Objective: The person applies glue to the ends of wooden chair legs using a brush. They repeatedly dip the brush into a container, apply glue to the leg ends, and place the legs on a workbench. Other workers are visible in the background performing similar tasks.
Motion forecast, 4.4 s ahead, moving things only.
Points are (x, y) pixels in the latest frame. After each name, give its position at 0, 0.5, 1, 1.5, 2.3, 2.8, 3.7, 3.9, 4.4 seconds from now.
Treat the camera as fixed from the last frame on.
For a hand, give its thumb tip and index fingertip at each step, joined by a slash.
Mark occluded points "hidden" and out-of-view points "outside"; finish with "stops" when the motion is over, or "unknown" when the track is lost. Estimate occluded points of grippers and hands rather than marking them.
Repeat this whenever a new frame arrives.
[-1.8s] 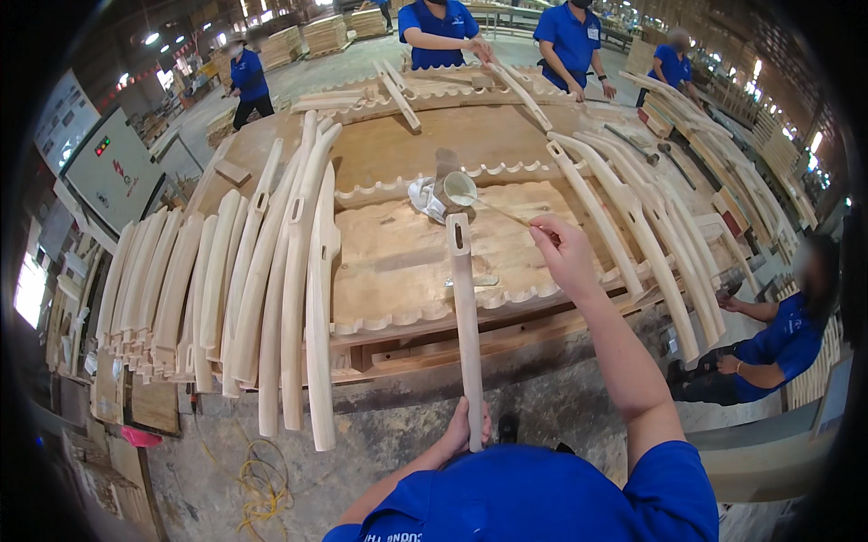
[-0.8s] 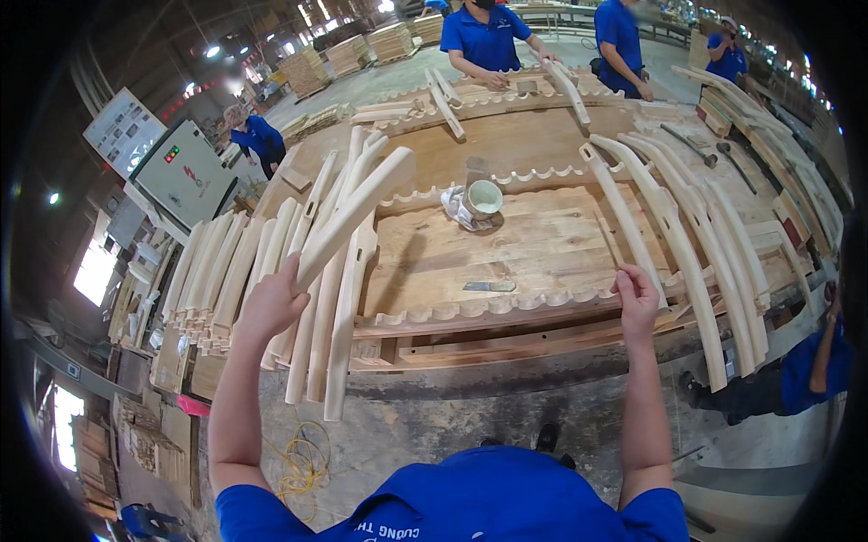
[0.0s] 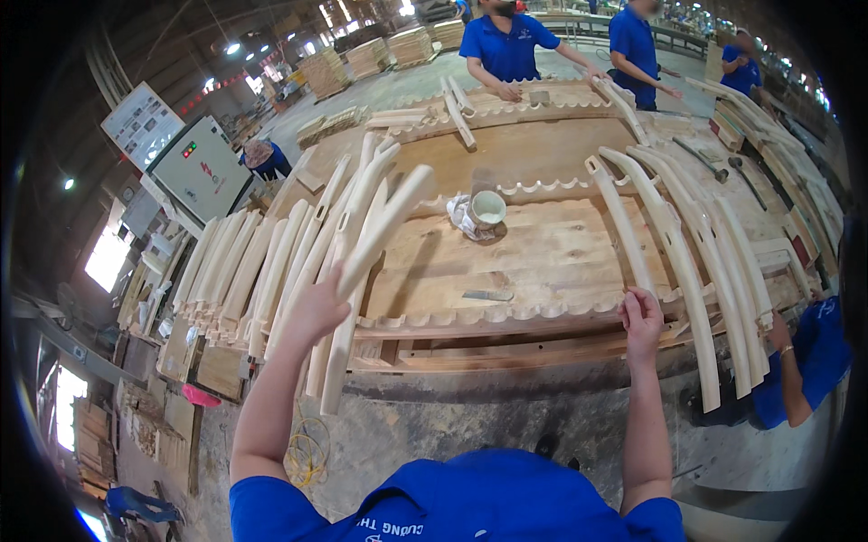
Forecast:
short wooden chair leg with slot: (373, 244) (366, 287) (394, 330) (408, 314) (440, 355) (440, 350) (442, 349) (444, 351) (436, 340)
thin wooden glue brush: (617, 266) (607, 270) (573, 268) (568, 269) (492, 187) (503, 197) (512, 224) stops
left hand: (336, 304)/(340, 263) (360, 380)/(366, 357) (385, 421)/(408, 390) (370, 387)/(361, 347) (429, 416)/(454, 405) (433, 414)/(456, 401) (440, 414)/(466, 409) (442, 415)/(466, 411) (438, 405)/(468, 408)
right hand: (629, 294)/(625, 290) (617, 298)/(613, 296) (587, 295)/(583, 293) (583, 295)/(578, 294) (506, 193)/(507, 194) (521, 211)/(521, 209) (526, 236)/(530, 232) (526, 232)/(528, 231) (527, 229)/(530, 229)

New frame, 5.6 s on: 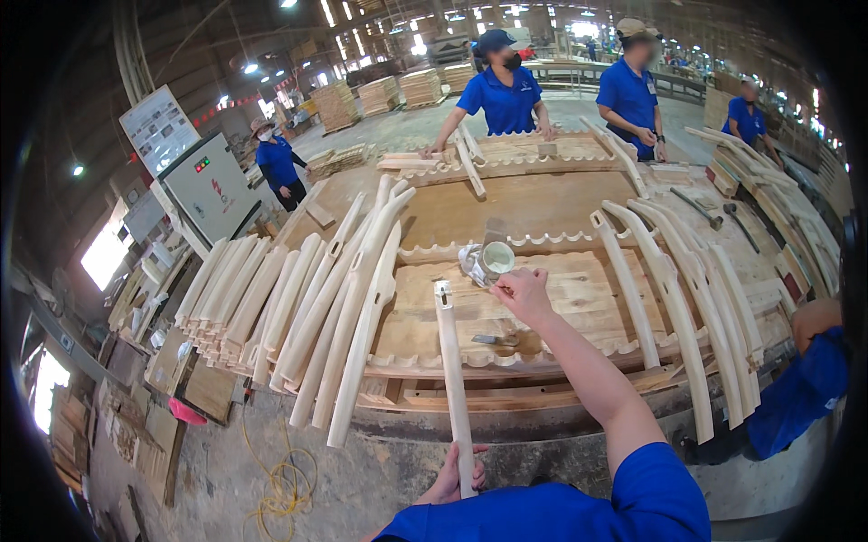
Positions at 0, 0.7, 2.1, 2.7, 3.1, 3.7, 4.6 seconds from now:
short wooden chair leg with slot: (454, 388) (454, 385) (452, 385) (453, 385) (454, 384) (453, 386) (439, 376)
thin wooden glue brush: (475, 289) (480, 294) (475, 286) (476, 285) (469, 285) (482, 309) (552, 278)
right hand: (494, 290)/(503, 291) (502, 296)/(511, 296) (495, 287)/(502, 286) (498, 290)/(506, 291) (488, 284)/(497, 285) (506, 309)/(510, 309) (550, 313)/(546, 320)

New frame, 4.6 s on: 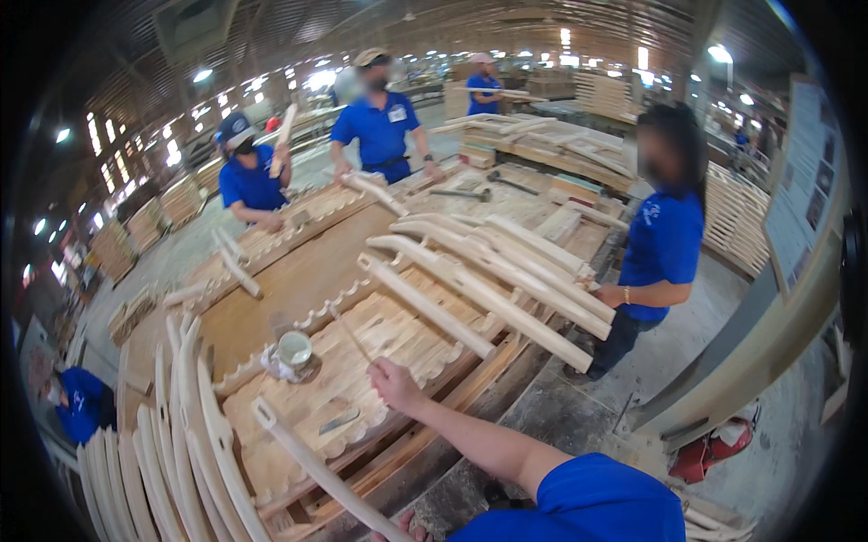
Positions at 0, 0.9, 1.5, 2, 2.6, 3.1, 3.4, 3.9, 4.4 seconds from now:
short wooden chair leg with slot: (323, 477) (342, 476) (344, 475) (340, 477) (341, 479) (340, 479) (336, 479) stops
left hand: (370, 525)/(405, 508) (392, 531)/(420, 514) (392, 530)/(419, 513) (390, 532)/(416, 515) (388, 531)/(414, 515) (387, 532)/(413, 516) stops
right hand: (370, 368)/(371, 376) (375, 367)/(387, 372) stops

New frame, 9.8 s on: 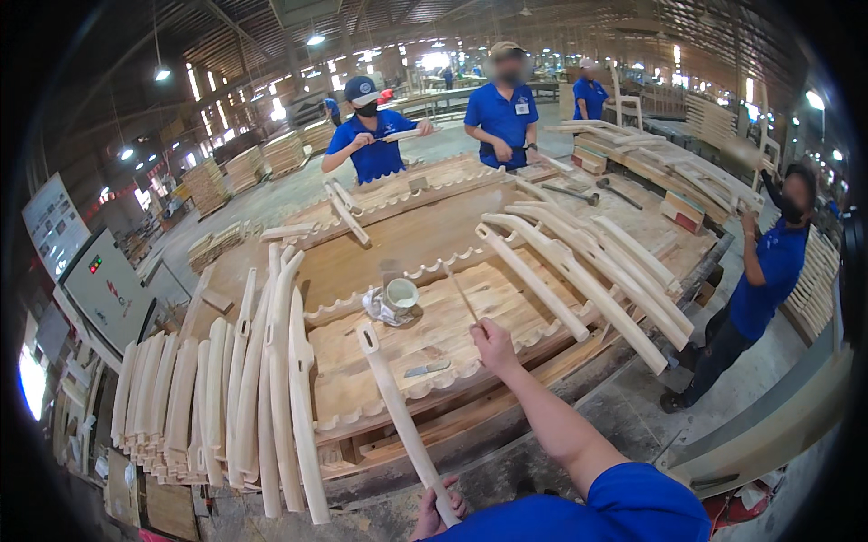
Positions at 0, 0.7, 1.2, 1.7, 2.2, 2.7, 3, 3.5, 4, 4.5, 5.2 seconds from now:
short wooden chair leg with slot: (403, 425) (403, 426) (408, 426) (414, 420) (407, 411) (326, 359) (304, 354) (308, 343) (300, 347) (312, 339) (375, 421)
thin wooden glue brush: (464, 297) (466, 293) (458, 296) (468, 297) (470, 295) (491, 287) (487, 294) (494, 311) (499, 315) (494, 284) hidden
left hand: (426, 487)/(454, 480) (428, 488)/(456, 480) (431, 488)/(459, 478) (435, 481)/(456, 482) (455, 486)/(443, 473) (389, 435)/(371, 421) (371, 407)/(352, 397) (372, 393)/(350, 385) (372, 394)/(344, 385) (385, 389)/(350, 380) (452, 468)/(425, 458)
right hand: (473, 327)/(475, 332) (474, 323)/(473, 332) (473, 327)/(470, 330) (478, 324)/(475, 330) (478, 325)/(475, 332) (490, 319)/(483, 327) (489, 324)/(484, 337) (484, 338)/(492, 345) (488, 346)/(493, 351) (489, 329)/(486, 320) (445, 327)/(449, 314)

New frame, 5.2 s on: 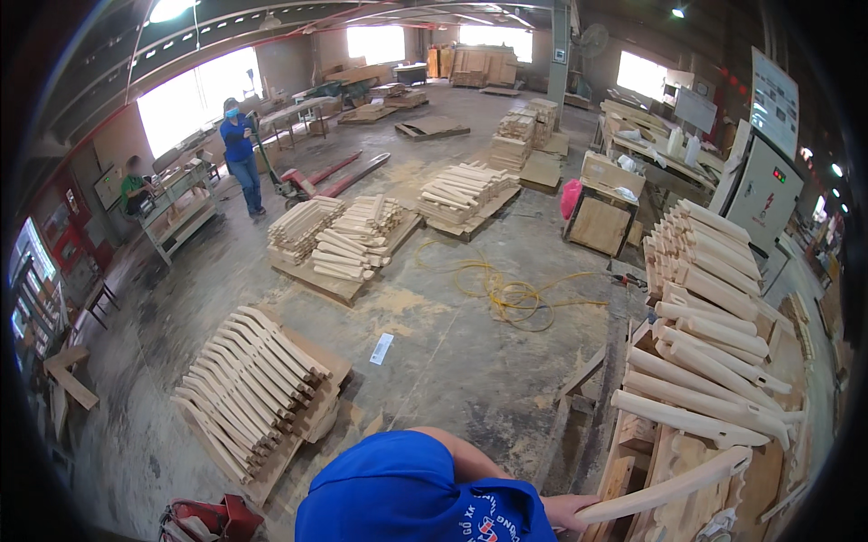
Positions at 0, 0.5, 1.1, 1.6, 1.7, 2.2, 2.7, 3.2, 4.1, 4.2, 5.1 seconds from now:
short wooden chair leg with slot: (665, 493) (653, 504) hidden hidden hidden (629, 502) (639, 494) (700, 462) outside outside hidden

